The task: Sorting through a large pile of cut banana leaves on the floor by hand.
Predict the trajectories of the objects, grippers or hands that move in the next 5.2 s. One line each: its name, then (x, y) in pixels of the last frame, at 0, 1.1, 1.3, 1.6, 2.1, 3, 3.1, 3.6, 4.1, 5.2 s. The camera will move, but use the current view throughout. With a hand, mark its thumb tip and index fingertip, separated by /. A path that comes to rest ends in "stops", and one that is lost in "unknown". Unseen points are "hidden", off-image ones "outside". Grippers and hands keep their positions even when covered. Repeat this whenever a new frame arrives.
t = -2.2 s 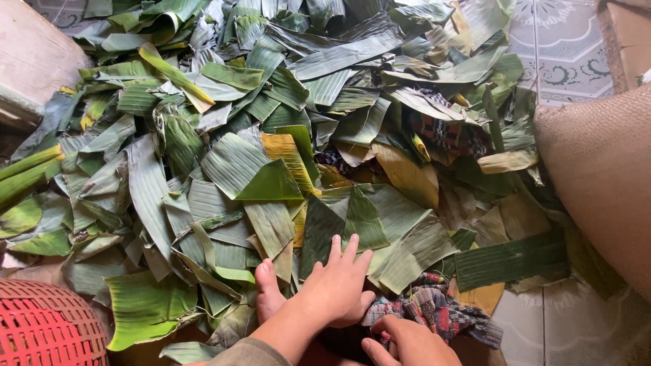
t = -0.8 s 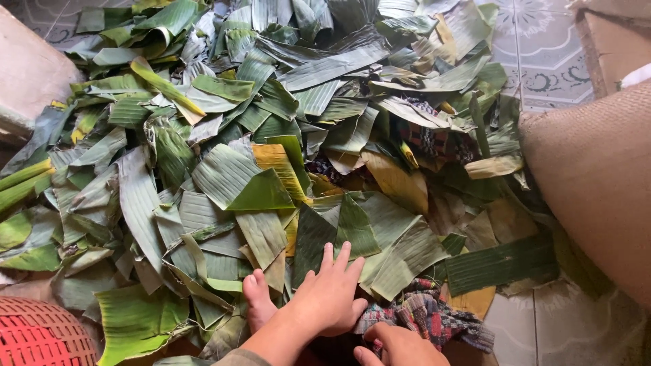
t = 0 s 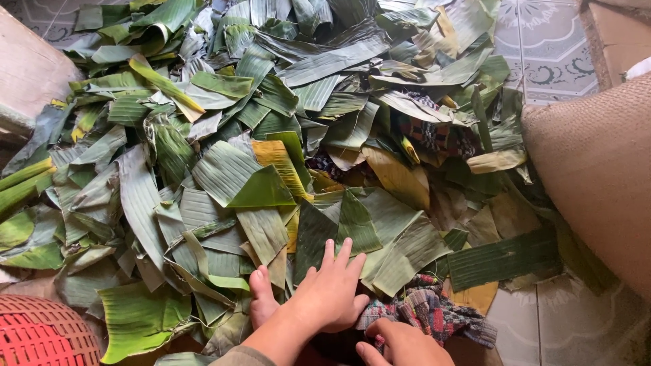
plaid cloth rag: (425, 313) (424, 312) (423, 311) (423, 311) (420, 311) (395, 305) (395, 307) (391, 308) (385, 295) (371, 310)
broad pale green banana leaf piece: (392, 234) (392, 234) (392, 234) (392, 234) (392, 234) (392, 234) (392, 234) (391, 237) (303, 231) (375, 268)
left hand: (362, 301)/(356, 256) (361, 301)/(356, 255) (361, 301)/(356, 255) (352, 290)/(353, 254) (376, 267)/(370, 281) (369, 251)/(338, 214) (366, 244)/(341, 212) (350, 232)/(345, 214) (233, 231)/(239, 207) (329, 248)/(319, 264)
right hand: (364, 351)/(373, 343) (364, 350)/(373, 343) (364, 350)/(372, 340) (364, 350)/(373, 342) (366, 352)/(374, 343) (367, 349)/(383, 285) (367, 353)/(380, 288) (366, 355)/(379, 290) (360, 341)/(402, 272) (367, 342)/(397, 299)

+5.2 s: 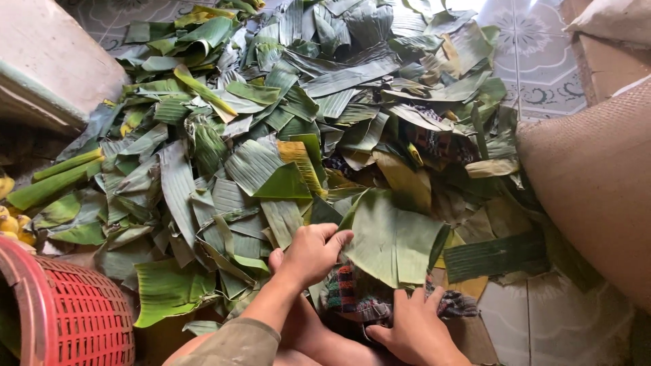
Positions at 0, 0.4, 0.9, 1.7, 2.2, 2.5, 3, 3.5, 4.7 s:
plaid cloth rag: (376, 303) (380, 291) (379, 289) (380, 289) (379, 290) (379, 293) (379, 295) (381, 289) (376, 299)
broad pale green banana leaf piece: (392, 239) (361, 210) (357, 208) (362, 209) (365, 214) (367, 216) (368, 222) (363, 211) (386, 234)
left hand: (345, 236)/(335, 250) (323, 226)/(313, 247) (315, 224)/(304, 243) (313, 233)/(315, 245) (323, 241)/(317, 255) (318, 230)/(313, 247) (316, 227)/(309, 247) (308, 230)/(303, 223) (331, 227)/(325, 229)
right hand: (372, 332)/(401, 294) (367, 330)/(401, 275) (368, 320)/(400, 274) (369, 320)/(398, 274) (369, 320)/(398, 274) (369, 320)/(398, 274) (369, 320)/(398, 275) (370, 321)/(398, 274) (365, 321)/(397, 286)

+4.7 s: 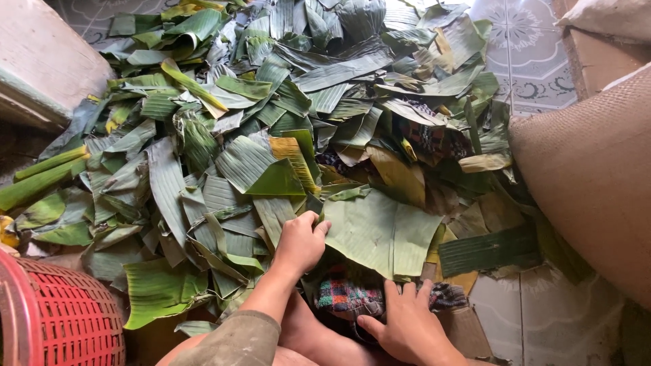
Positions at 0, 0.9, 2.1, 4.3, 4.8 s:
plaid cloth rag: (371, 297) (371, 296) (370, 296) (496, 220) (364, 258)
broad pale green banana leaf piece: (380, 232) (381, 231) (381, 230) (384, 256) (385, 242)
left hand: (326, 225)/(319, 227) (318, 231)/(324, 227) (315, 227)/(314, 237) (276, 257)/(291, 257) (275, 267)/(286, 265)
right hand: (361, 319)/(392, 283) (362, 322)/(391, 279) (363, 324)/(392, 280) (491, 247)/(496, 214) (403, 281)/(382, 265)

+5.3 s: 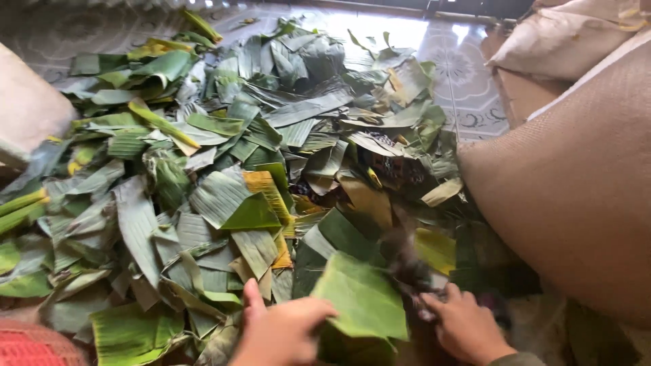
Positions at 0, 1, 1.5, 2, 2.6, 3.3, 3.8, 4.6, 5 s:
plaid cloth rag: (422, 280) (427, 277) (420, 279) (425, 277) (425, 273) (425, 273) (428, 272) (405, 279) (417, 256)
green banana leaf piece with pale underside: (351, 239) (351, 239) (364, 259) (362, 252) (312, 284) (363, 254) (358, 288) (300, 197) (383, 273)
left hand: (325, 335)/(340, 313) (346, 275)/(349, 266) (340, 251)/(344, 242) (340, 240)/(337, 243) (270, 241)/(274, 241) (319, 242)/(308, 274) (317, 271)/(318, 271) (256, 208)/(255, 199) (350, 264)/(363, 267)
right hand: (434, 324)/(413, 305) (415, 316)/(423, 294) (417, 305)/(428, 304) (423, 320)/(423, 296) (421, 312)/(423, 289) (416, 310)/(423, 290) (424, 313)/(427, 287) (405, 313)/(410, 283) (418, 288)/(429, 250)

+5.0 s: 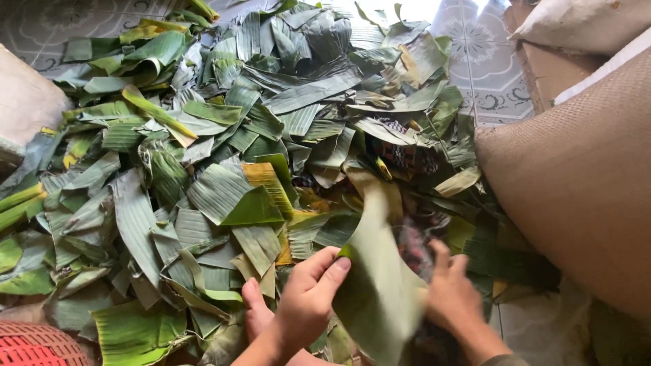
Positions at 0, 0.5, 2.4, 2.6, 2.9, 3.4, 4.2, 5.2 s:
plaid cloth rag: (422, 249) (399, 209) (435, 240) (425, 248) (441, 248) (441, 237) (435, 253) (442, 246)
green banana leaf piece with pale underside: (378, 280) (337, 254) hidden hidden hidden hidden hidden hidden
bright green banana leaf piece: (138, 332) (138, 332) (138, 332) (138, 332) (138, 332) (138, 332) (161, 252) (330, 271)
left hand: (345, 266)/(360, 269) (306, 261)/(306, 271) (197, 344)/(192, 331) (244, 297)/(267, 299) (247, 300)/(292, 305) unknown
right hand: (422, 283)/(434, 243) (379, 273)/(357, 253) (303, 271)/(301, 269) (423, 290)/(437, 259) (432, 290)/(448, 260) (429, 277)/(442, 251) (423, 290)/(445, 263) (428, 284)/(447, 255)

